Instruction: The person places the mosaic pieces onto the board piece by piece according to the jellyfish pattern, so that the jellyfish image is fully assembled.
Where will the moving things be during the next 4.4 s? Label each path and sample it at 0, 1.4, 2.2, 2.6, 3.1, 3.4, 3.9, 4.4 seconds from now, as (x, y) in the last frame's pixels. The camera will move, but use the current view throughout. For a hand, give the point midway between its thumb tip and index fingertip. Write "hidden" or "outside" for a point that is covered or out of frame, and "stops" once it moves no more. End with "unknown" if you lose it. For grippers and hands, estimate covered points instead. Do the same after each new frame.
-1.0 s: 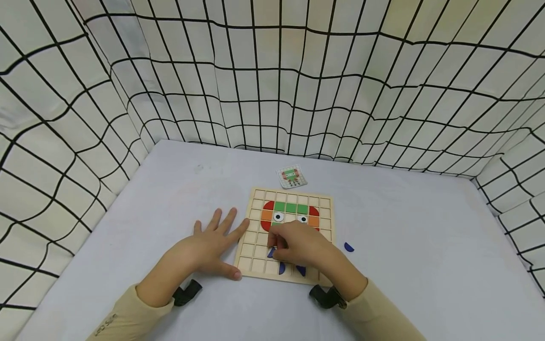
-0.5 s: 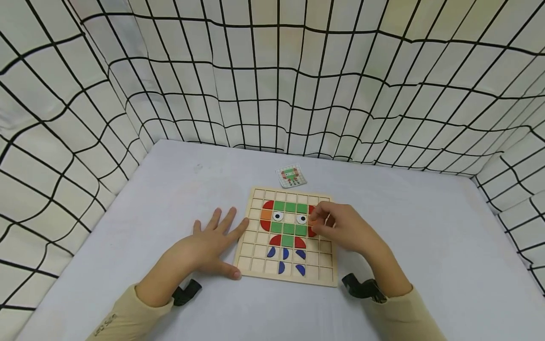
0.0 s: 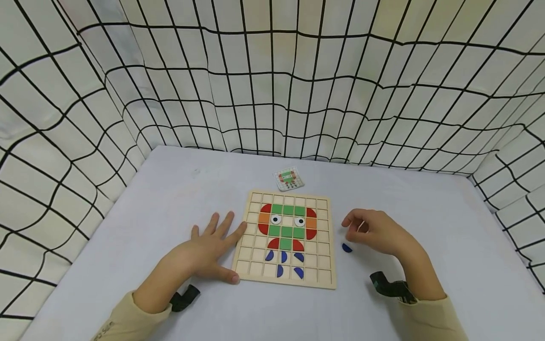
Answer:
blue semicircle mosaic piece: (347, 248) hidden (334, 235) (324, 237) (308, 244) (297, 250) (276, 260) (268, 272)
right hand: (334, 232) (332, 241) (323, 232) (313, 235) (299, 240) (288, 244) (269, 257) (261, 269)

